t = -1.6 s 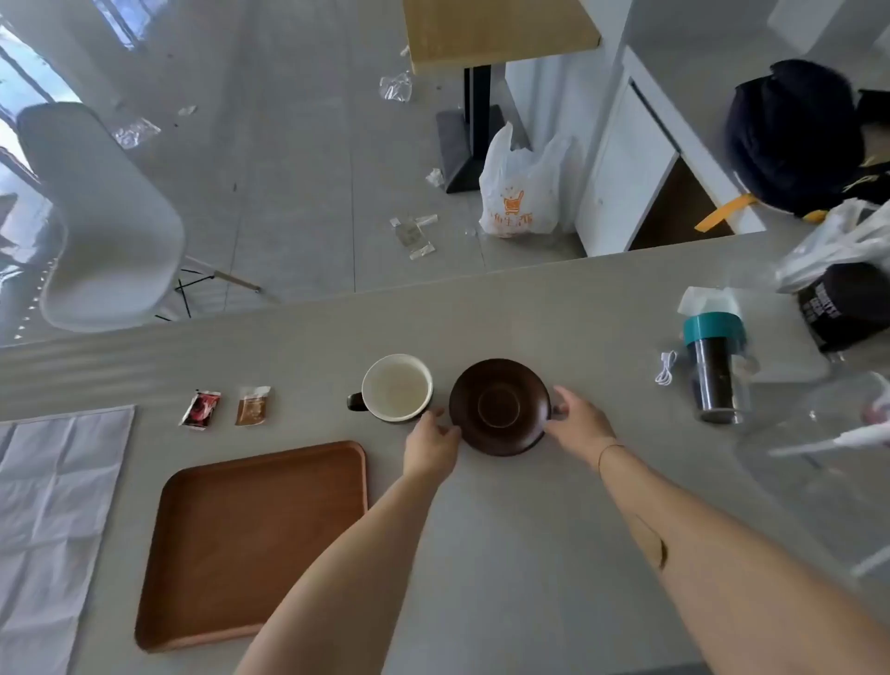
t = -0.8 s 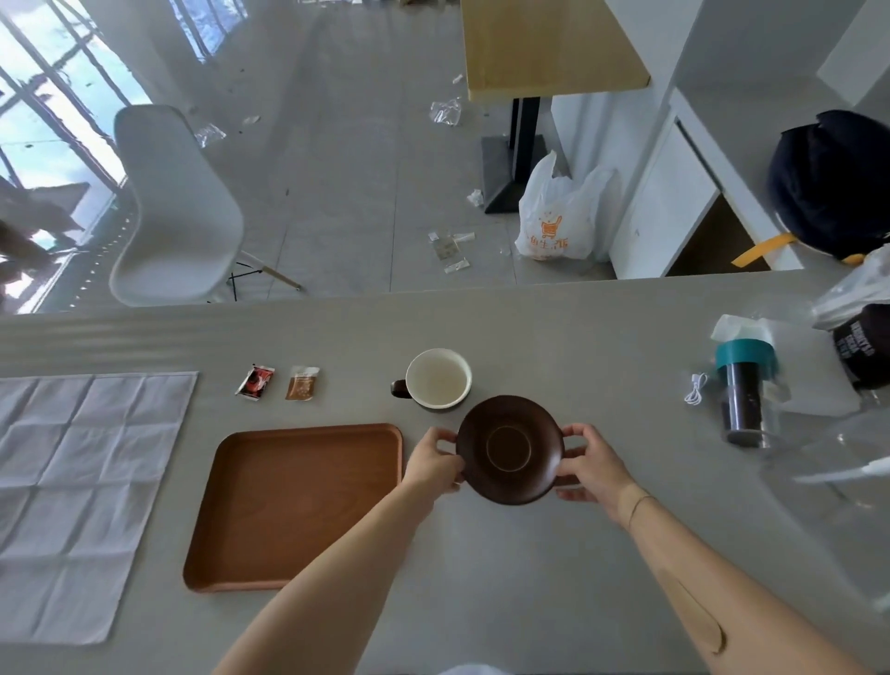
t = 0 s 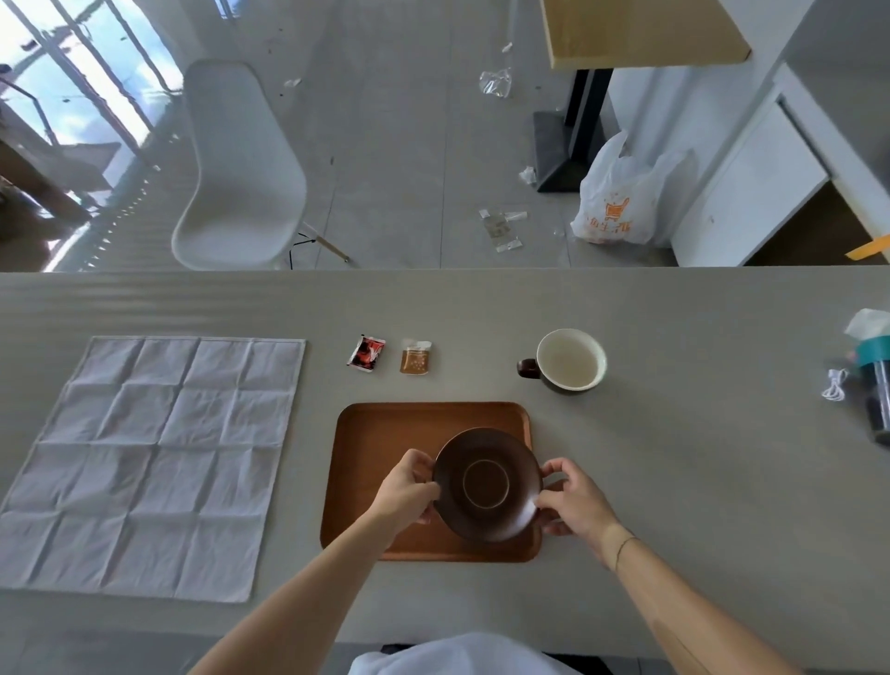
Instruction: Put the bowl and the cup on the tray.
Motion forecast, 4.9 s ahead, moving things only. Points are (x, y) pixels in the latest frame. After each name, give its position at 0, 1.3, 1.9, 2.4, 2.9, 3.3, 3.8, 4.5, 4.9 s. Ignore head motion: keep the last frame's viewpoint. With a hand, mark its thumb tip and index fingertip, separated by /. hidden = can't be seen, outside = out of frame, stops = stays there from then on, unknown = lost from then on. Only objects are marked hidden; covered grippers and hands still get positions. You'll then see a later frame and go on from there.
brown cup with white interior: (569, 360) (569, 360) (570, 361) (542, 361) (488, 453) (491, 480) stops
left hand: (433, 494)/(434, 471) (451, 423)/(450, 418) (529, 367)/(531, 375) (499, 372)/(498, 385) (440, 453)/(434, 468) (444, 476)/(444, 491) (442, 477)/(441, 486) (442, 477)/(444, 486) (432, 488)/(429, 469)
right hand: (537, 500)/(540, 479) (579, 484)/(597, 458) (582, 489)/(599, 454) (583, 489)/(604, 453) (584, 488)/(604, 453) (584, 487)/(604, 452) (584, 486)/(604, 452) (583, 485)/(604, 452) (585, 509)/(603, 470)

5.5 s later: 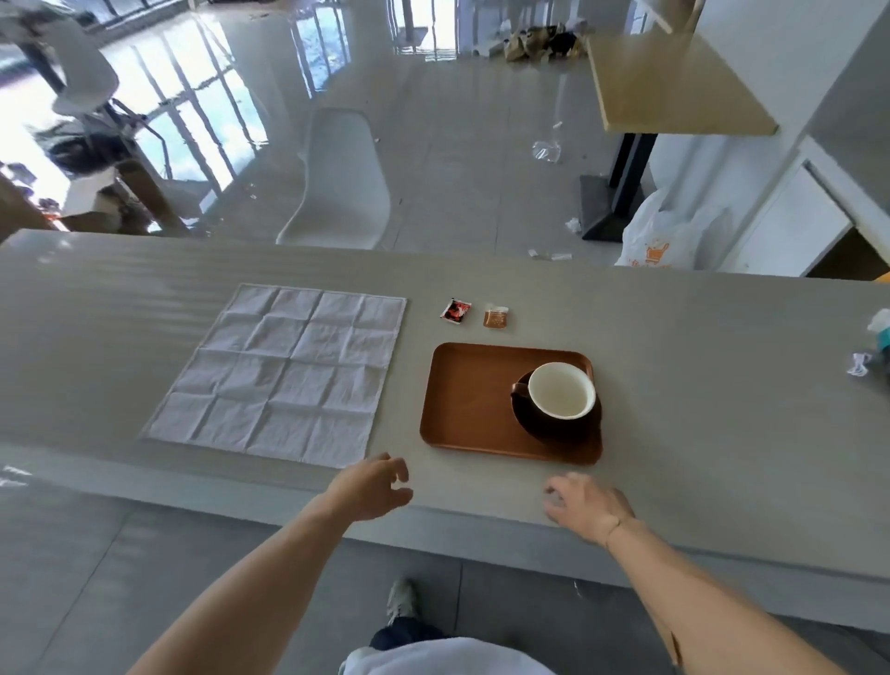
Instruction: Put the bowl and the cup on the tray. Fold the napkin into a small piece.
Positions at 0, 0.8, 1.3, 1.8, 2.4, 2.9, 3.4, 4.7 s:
white cloth napkin: (288, 366) (288, 366) (288, 366) (292, 393) (289, 383) (310, 369) (319, 376) (314, 370)
left hand: (407, 490)/(401, 478) (179, 469)/(183, 458) (164, 468)/(180, 411) (136, 462)/(150, 461) (162, 377)/(161, 376) (211, 314)/(217, 319) (232, 315)/(237, 318) (297, 383)/(308, 362)
right hand: (542, 498)/(540, 485) (329, 455)/(346, 440) (310, 491)/(325, 441) (342, 504)/(332, 491) (349, 404)/(351, 402) (384, 328)/(386, 328) (400, 326)/(402, 328) (303, 384)/(321, 369)

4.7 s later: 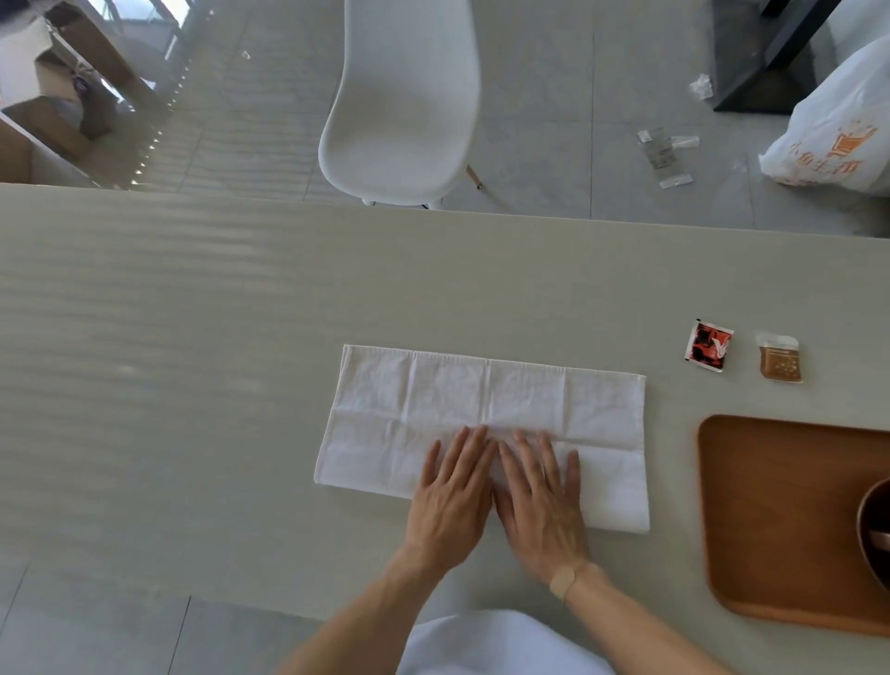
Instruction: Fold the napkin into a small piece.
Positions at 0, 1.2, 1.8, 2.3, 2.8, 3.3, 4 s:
white cloth napkin: (485, 436) (485, 436) (485, 436) (485, 436) (480, 430) (450, 429) (492, 435)
left hand: (486, 485)/(489, 443) (432, 407)/(432, 369) (482, 393)/(486, 356) (389, 370)/(369, 336) (374, 392)/(344, 385) (300, 391)/(305, 398) (475, 420)/(469, 416)
right hand: (499, 490)/(507, 449) (563, 428)/(572, 388) (530, 403)/(541, 364) (582, 400)/(605, 363) (615, 476)/(646, 446) (584, 481)/(613, 448) (588, 500)/(615, 451)

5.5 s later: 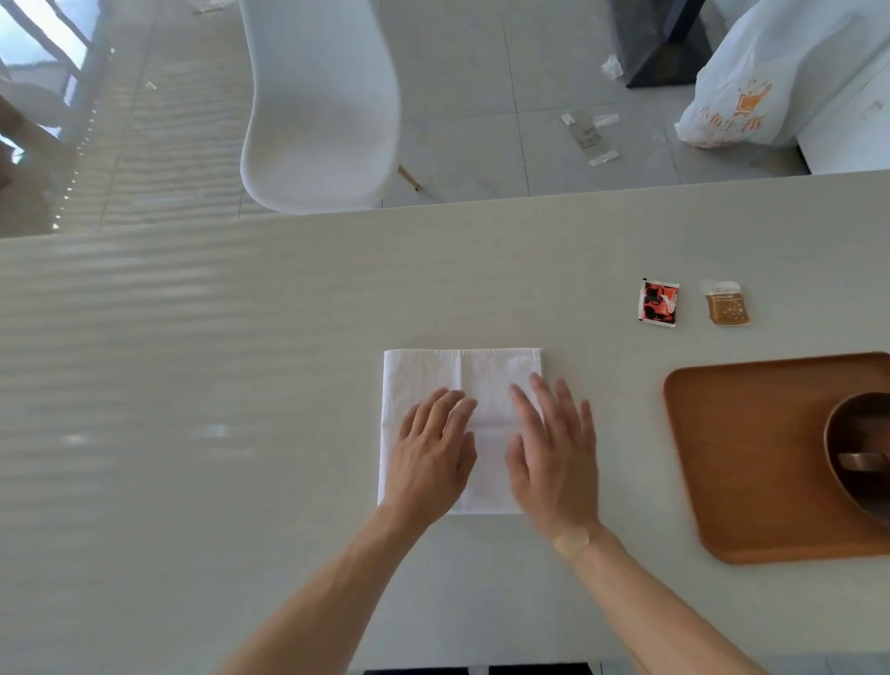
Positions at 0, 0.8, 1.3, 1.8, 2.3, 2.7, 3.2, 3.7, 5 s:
white cloth napkin: (466, 430) (466, 430) (466, 430) (466, 430) (466, 430) (466, 430) (464, 422) (465, 423) (458, 464)
left hand: (466, 433)/(470, 401) (423, 422)/(411, 378) (448, 385)/(438, 339) (448, 397)/(433, 350) (435, 461)/(424, 410) (425, 464)/(412, 413) (417, 371)/(411, 322) (413, 368)/(403, 349) (376, 507)/(376, 495)
right hand: (512, 433)/(511, 388) (486, 427)/(498, 382) (483, 388)/(495, 344) (479, 401)/(492, 356) (475, 459)/(485, 409) (482, 461)/(491, 409) (495, 375)/(503, 330) (493, 379)/(505, 345) (514, 518)/(514, 506)

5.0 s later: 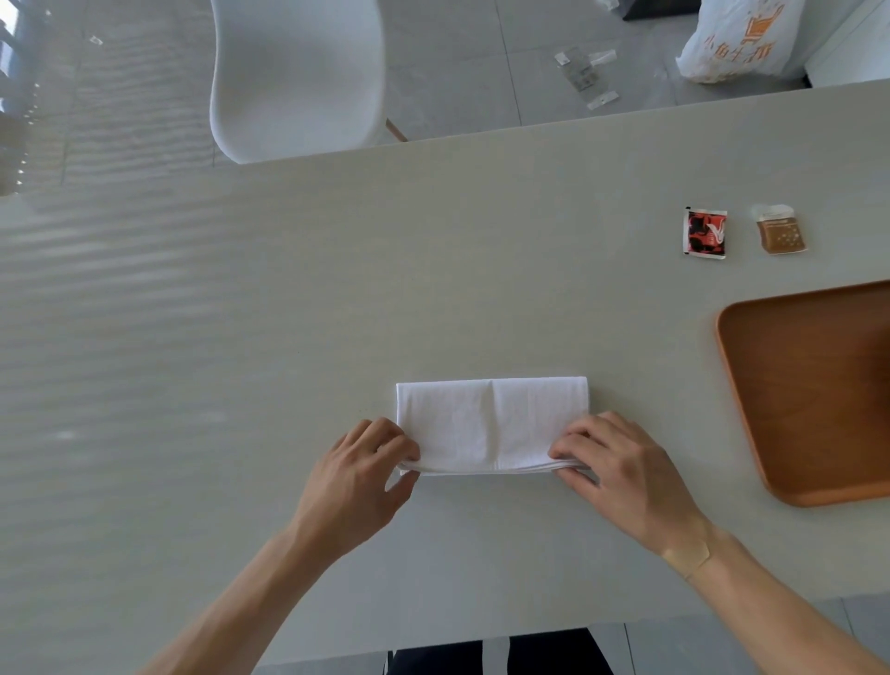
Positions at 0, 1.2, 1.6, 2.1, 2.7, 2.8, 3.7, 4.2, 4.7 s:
white cloth napkin: (492, 425) (491, 427) (491, 427) (491, 427) (488, 426) (489, 425) (553, 419) (531, 411) (534, 413)
left hand: (410, 476)/(410, 464) (448, 428)/(426, 371) (493, 415)/(483, 366) (441, 421)/(416, 369) (431, 442)/(400, 400) (423, 437)/(399, 410) (557, 406)/(529, 381) (589, 407)/(559, 380) (512, 426)/(523, 400)
right hand: (563, 477)/(564, 464) (537, 418)/(546, 366) (506, 420)/(508, 371) (544, 421)/(552, 365) (630, 456)/(634, 399) (631, 454)/(633, 399) (626, 458)/(630, 400) (623, 457)/(632, 396) (634, 450)/(635, 398)

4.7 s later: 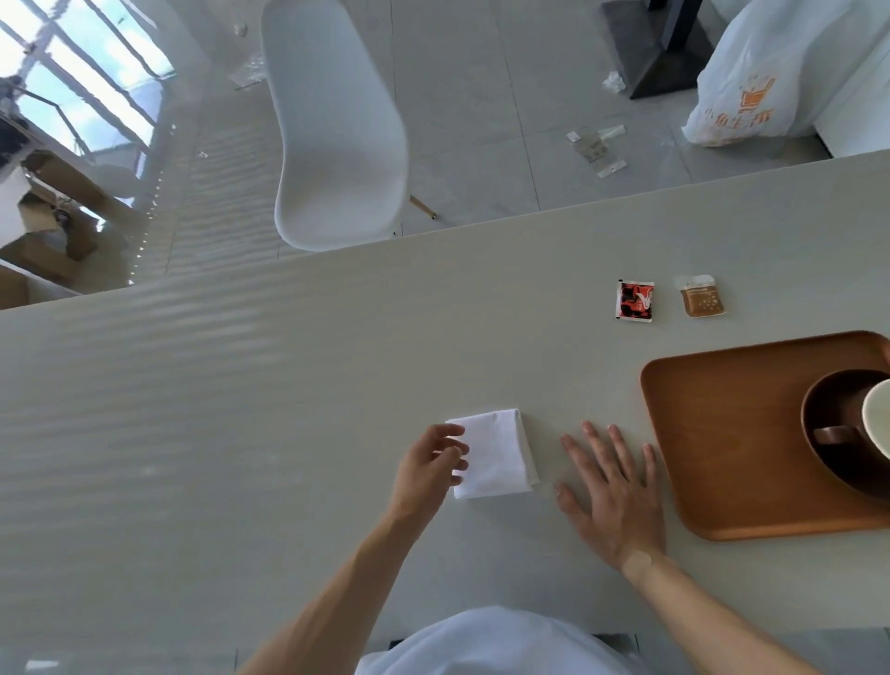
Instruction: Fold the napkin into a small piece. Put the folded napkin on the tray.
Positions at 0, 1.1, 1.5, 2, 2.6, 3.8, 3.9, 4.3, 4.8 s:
white cloth napkin: (491, 452) (491, 452) (491, 452) (491, 452) (499, 466) (661, 587) (689, 582) (797, 525) (743, 502)
left hand: (454, 457)/(465, 437) (484, 456)/(472, 414) (478, 470)/(463, 429) (483, 475)/(462, 427) (470, 498)/(461, 490) (604, 629)/(607, 588) (647, 620)/(647, 582) (784, 554)/(773, 530) (734, 524)/(720, 503)
right hand: (564, 483)/(573, 439) (497, 456)/(495, 410) (506, 462)/(505, 413) (503, 465)/(505, 415) (519, 468)/(506, 430) (715, 658)/(735, 612) (765, 650)/(783, 601) outside (816, 536)/(817, 463)

